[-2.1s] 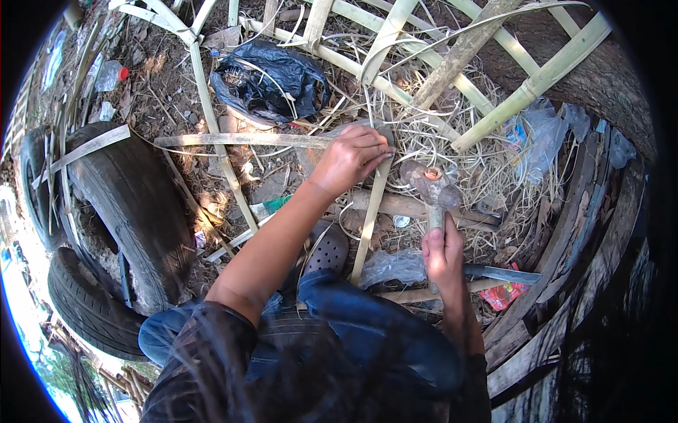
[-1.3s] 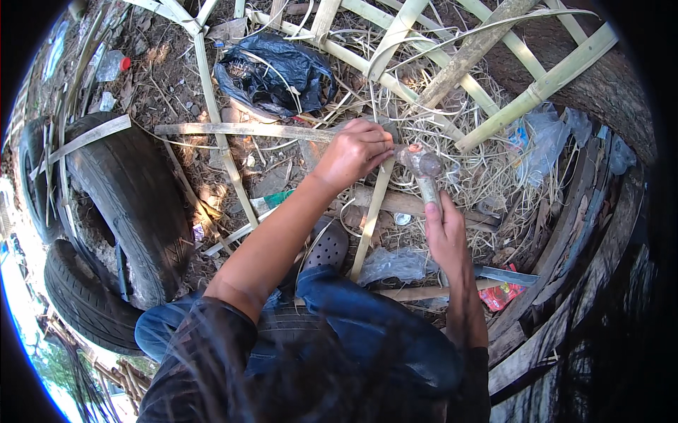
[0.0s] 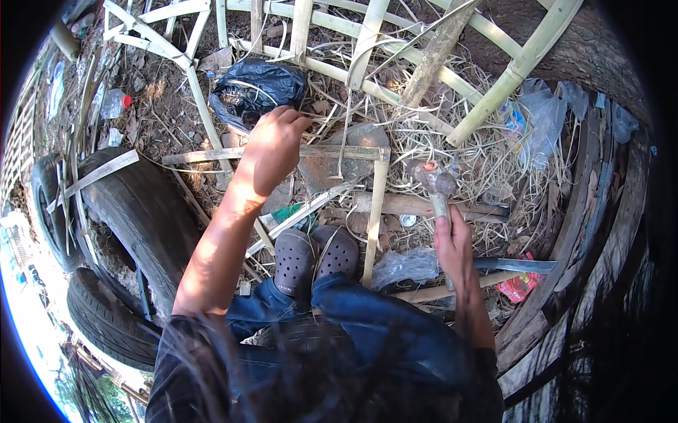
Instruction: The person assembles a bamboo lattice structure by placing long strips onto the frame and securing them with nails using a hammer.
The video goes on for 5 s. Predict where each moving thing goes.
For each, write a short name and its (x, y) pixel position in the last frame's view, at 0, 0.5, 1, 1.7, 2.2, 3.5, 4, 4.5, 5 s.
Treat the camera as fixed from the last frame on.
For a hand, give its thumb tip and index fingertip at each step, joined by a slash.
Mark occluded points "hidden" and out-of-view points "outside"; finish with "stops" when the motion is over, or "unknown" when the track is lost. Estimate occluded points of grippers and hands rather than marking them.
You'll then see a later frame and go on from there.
hammer with pale handle: (438, 196) (440, 201) (425, 194) (416, 183) (418, 181) (432, 184) (430, 184) (423, 182) (424, 182)
thin curved bamboo sliver: (376, 70) (396, 63) (390, 64) stops
left hand: (299, 136)/(319, 120) (305, 129)/(295, 127) (298, 146)/(298, 117) (377, 159)/(376, 154) stops
right hand: (439, 216)/(437, 220) (436, 221)/(434, 222) (426, 219)/(428, 216) (419, 207)/(424, 208) (423, 204)/(425, 204) (431, 205)/(432, 207) stops

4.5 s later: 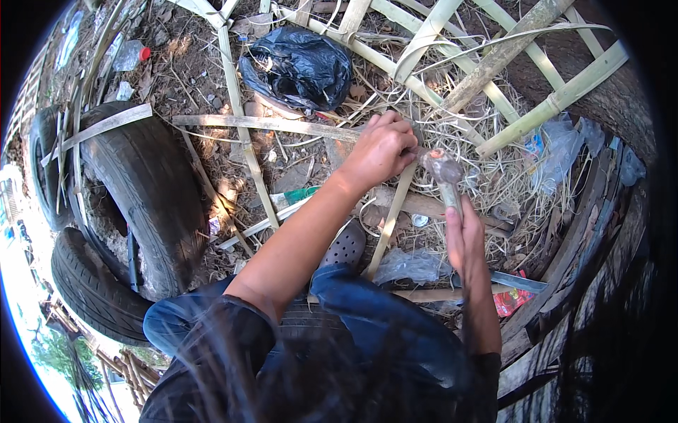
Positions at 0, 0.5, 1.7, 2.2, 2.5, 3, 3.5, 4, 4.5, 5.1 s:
hammer with pale handle: (447, 185) (447, 186) (447, 192) (450, 195) (452, 192) (449, 185) (456, 198) (458, 196) (457, 200) (450, 200)
left hand: (407, 157)/(408, 149) (407, 157)/(409, 148) (409, 156)/(412, 148) (408, 156)/(412, 148) (410, 157)/(412, 149) (412, 155)/(413, 148) (389, 152)/(367, 119) (389, 156)/(348, 137) (390, 161)/(342, 162) (392, 156)/(341, 153)
right hand: (449, 206)/(450, 207) (451, 209)/(449, 206) (450, 210)/(448, 207) (448, 211)/(448, 203) (452, 209)/(450, 204) (451, 207)/(450, 199) (457, 217)/(448, 216) (458, 215)/(451, 215) (456, 218)/(451, 220) (450, 219)/(447, 218)

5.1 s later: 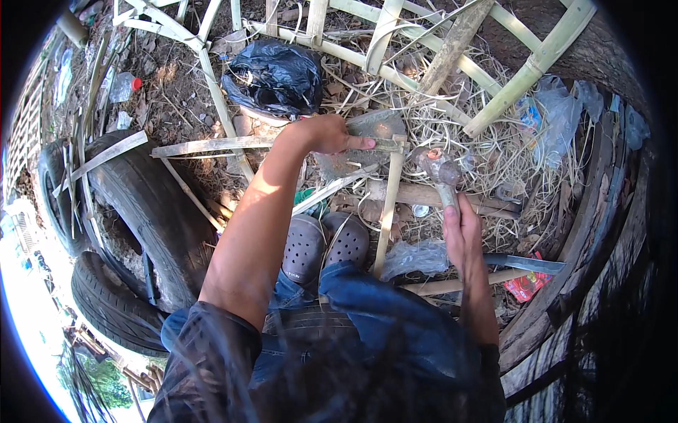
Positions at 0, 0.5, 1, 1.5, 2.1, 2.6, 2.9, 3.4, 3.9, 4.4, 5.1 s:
hammer with pale handle: (445, 186) (446, 187) (436, 185) (437, 185) (440, 186) (444, 192) (453, 192) (427, 133) (432, 129) (442, 129) (441, 116)
long weathered bamboo strip: (275, 141) (279, 140) (278, 137) (276, 137) (275, 139) (274, 138) (274, 144) (276, 143) (274, 143) (286, 138) (289, 136)
left hand: (379, 149)/(331, 153) (377, 144)/(330, 147) (381, 143)/(332, 152) (383, 144)/(336, 154) (384, 144)/(337, 155) (384, 143)/(336, 155) (381, 151)/(332, 157) (379, 147)/(331, 153) (382, 149)/(332, 157) (373, 161)/(350, 126) (396, 150)/(399, 133)
right hand: (446, 205)/(445, 205) (447, 206)/(446, 207) (437, 204)/(436, 204) (436, 203)/(434, 201) (439, 204)/(436, 197) (446, 215)/(439, 193) (441, 213)/(441, 199) (392, 162)/(414, 154) (402, 153)/(413, 150) (407, 152)/(418, 150) (409, 144)/(419, 141)

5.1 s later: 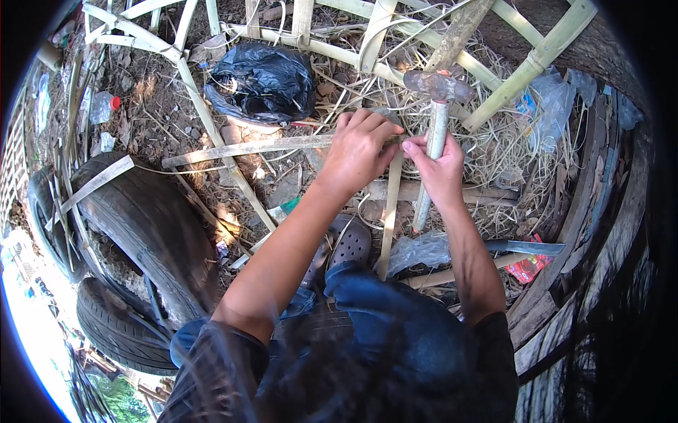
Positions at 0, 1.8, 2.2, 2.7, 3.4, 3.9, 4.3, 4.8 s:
hammer with pale handle: (438, 112) (443, 177) (442, 176) (443, 175) (445, 173) (447, 183) (443, 180) (448, 185)
right hand: (406, 143)/(417, 139) (440, 200)/(447, 190) (440, 198)/(446, 187) (443, 202)/(448, 183) (447, 202)/(452, 183) (444, 205)/(449, 189) (445, 203)/(449, 188) (445, 206)/(447, 194)

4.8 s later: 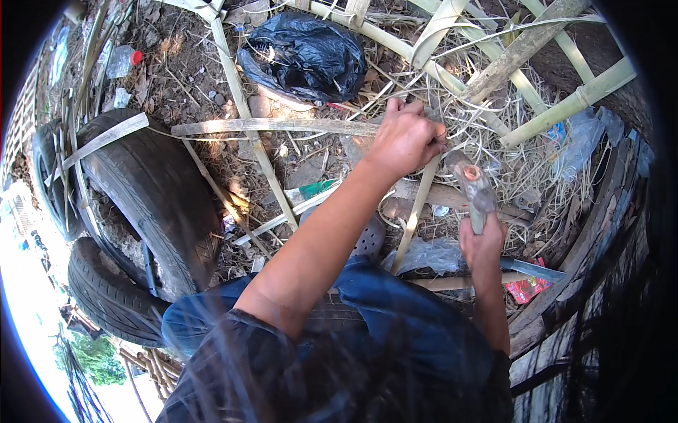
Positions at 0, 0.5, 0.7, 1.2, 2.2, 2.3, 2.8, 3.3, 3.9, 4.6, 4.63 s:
hammer with pale handle: (475, 195) (484, 206) (487, 208) (502, 212) (501, 208) (501, 206) (496, 202) (489, 203) (463, 205) (460, 204) (457, 202)
long weathered bamboo strip: (304, 125) (307, 122) (308, 123) (309, 121) (324, 120) (315, 122) (328, 124) (324, 129) (318, 132) (310, 133) (310, 133)
left hand: (439, 147)/(433, 142) (440, 150)/(433, 144) (440, 148)/(432, 142) (442, 146)/(434, 139) (386, 154)/(394, 105) (369, 139)/(371, 97) (355, 126)/(320, 133) (361, 131)/(313, 140) (355, 135)/(308, 139) (355, 136)/(317, 140) (355, 136)/(317, 140)
right hand: (468, 215)/(472, 204) (466, 214)/(475, 201) (467, 212)/(479, 193) (480, 225)/(488, 205) (479, 227)/(485, 224) (478, 226)/(483, 223) (474, 223)/(479, 221) (469, 223)/(476, 224) (456, 221)/(465, 213) stops

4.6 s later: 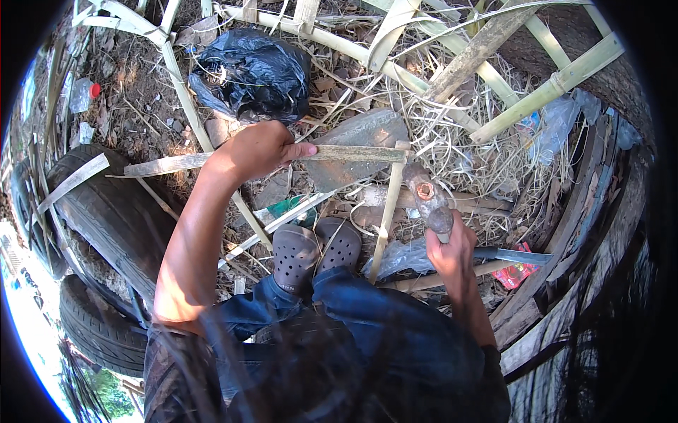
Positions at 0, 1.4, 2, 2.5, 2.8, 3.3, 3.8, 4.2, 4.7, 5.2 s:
hammer with pale handle: (430, 206) (446, 209) (418, 193) (424, 190) (447, 167) (440, 144) (445, 202) (431, 191) (440, 196) (439, 199)
long weathered bamboo strip: (270, 153) (276, 154) (308, 152) (301, 151) (297, 148) (292, 145) (281, 145) (270, 146) (264, 146) (263, 145)
left hand: (316, 151)/(279, 158) (323, 152)/(277, 163) (314, 150)/(298, 124) (391, 173)/(398, 160) (384, 162)/(389, 154) (389, 155)/(391, 150) (396, 155)/(391, 151) (398, 157)/(396, 151) (405, 159)/(400, 155) (405, 158)/(399, 155)
right hand: (431, 223)/(439, 214) (428, 221)/(438, 215) (384, 211)/(400, 198) (390, 205)/(399, 197) (405, 178)/(416, 169) (404, 158)/(413, 153) (439, 217)/(448, 211) stops

